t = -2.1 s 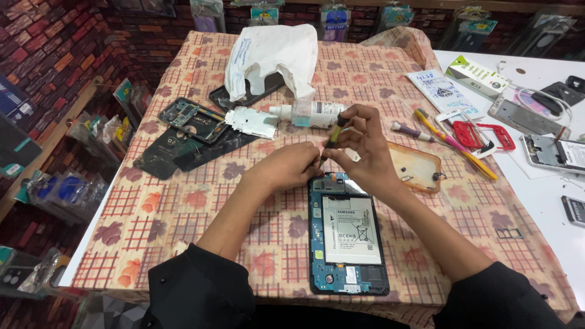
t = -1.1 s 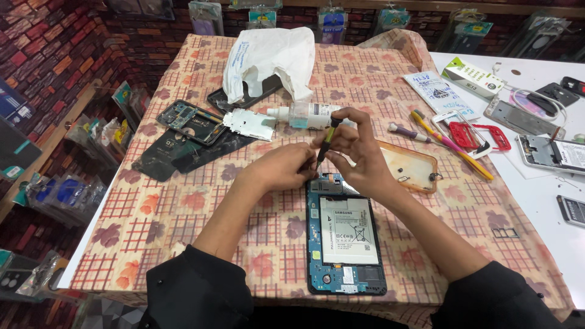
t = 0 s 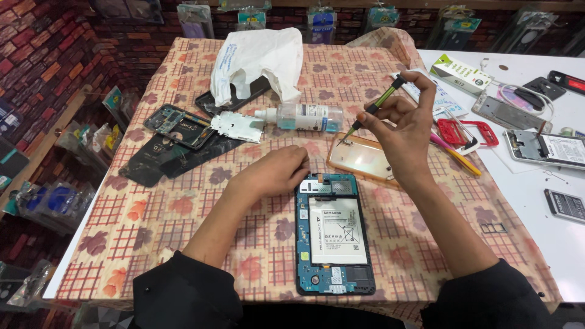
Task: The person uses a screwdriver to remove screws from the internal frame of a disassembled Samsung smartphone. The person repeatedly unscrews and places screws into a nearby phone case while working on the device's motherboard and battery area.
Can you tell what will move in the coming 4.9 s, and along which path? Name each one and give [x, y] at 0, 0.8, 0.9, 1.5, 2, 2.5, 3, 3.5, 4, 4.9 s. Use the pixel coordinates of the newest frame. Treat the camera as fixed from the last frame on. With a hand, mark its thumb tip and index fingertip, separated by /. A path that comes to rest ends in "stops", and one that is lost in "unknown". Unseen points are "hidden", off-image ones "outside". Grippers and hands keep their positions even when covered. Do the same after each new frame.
green and black precision screwdriver: [373, 108] [377, 115] [378, 116] [367, 123] [347, 130] [327, 143] [325, 143] [309, 150] [310, 144] [336, 130]
left hand: [305, 171]/[299, 164] [335, 155]/[341, 147] [329, 155]/[337, 147] [314, 163]/[313, 155] [298, 177]/[298, 173] [297, 177]/[299, 173] [297, 177]/[300, 173] [296, 177]/[298, 173] [297, 177]/[298, 174] [302, 176]/[301, 173]
right hand: [358, 116]/[398, 78] [367, 126]/[393, 84] [367, 126]/[393, 85] [359, 131]/[383, 94] [339, 139]/[368, 99] [319, 153]/[344, 114] [317, 153]/[341, 115] [310, 158]/[315, 123] [307, 153]/[320, 119] [331, 138]/[357, 103]

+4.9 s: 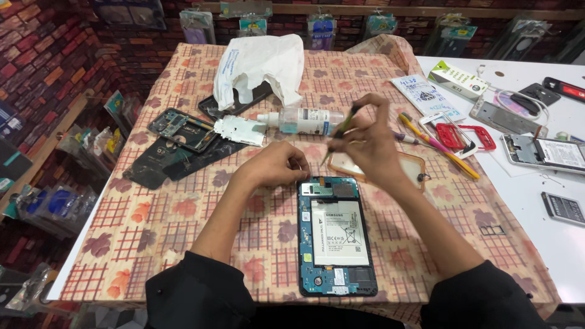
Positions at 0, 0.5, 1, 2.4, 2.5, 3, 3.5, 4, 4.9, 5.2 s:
green and black precision screwdriver: [339, 133] [362, 129] [361, 130] [331, 144] [331, 144] [330, 144] [326, 146] [320, 147] [315, 154] [344, 134]
right hand: [334, 142]/[360, 108] [354, 138]/[377, 102] [353, 135]/[377, 102] [323, 152]/[349, 117] [323, 152]/[348, 117] [322, 153]/[348, 119] [321, 156]/[342, 122] [316, 157]/[329, 126] [314, 167]/[325, 133] [339, 143]/[362, 106]

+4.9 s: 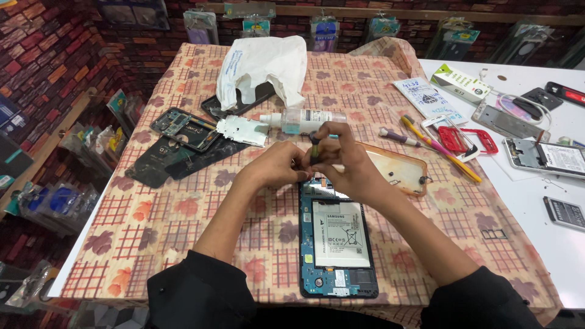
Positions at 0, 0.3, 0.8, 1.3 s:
green and black precision screwdriver: [314, 154] [344, 135] [358, 133] [357, 132]
right hand: [314, 168]/[324, 134] [339, 143]/[362, 107] [351, 145]/[371, 107] [351, 142]/[372, 104]

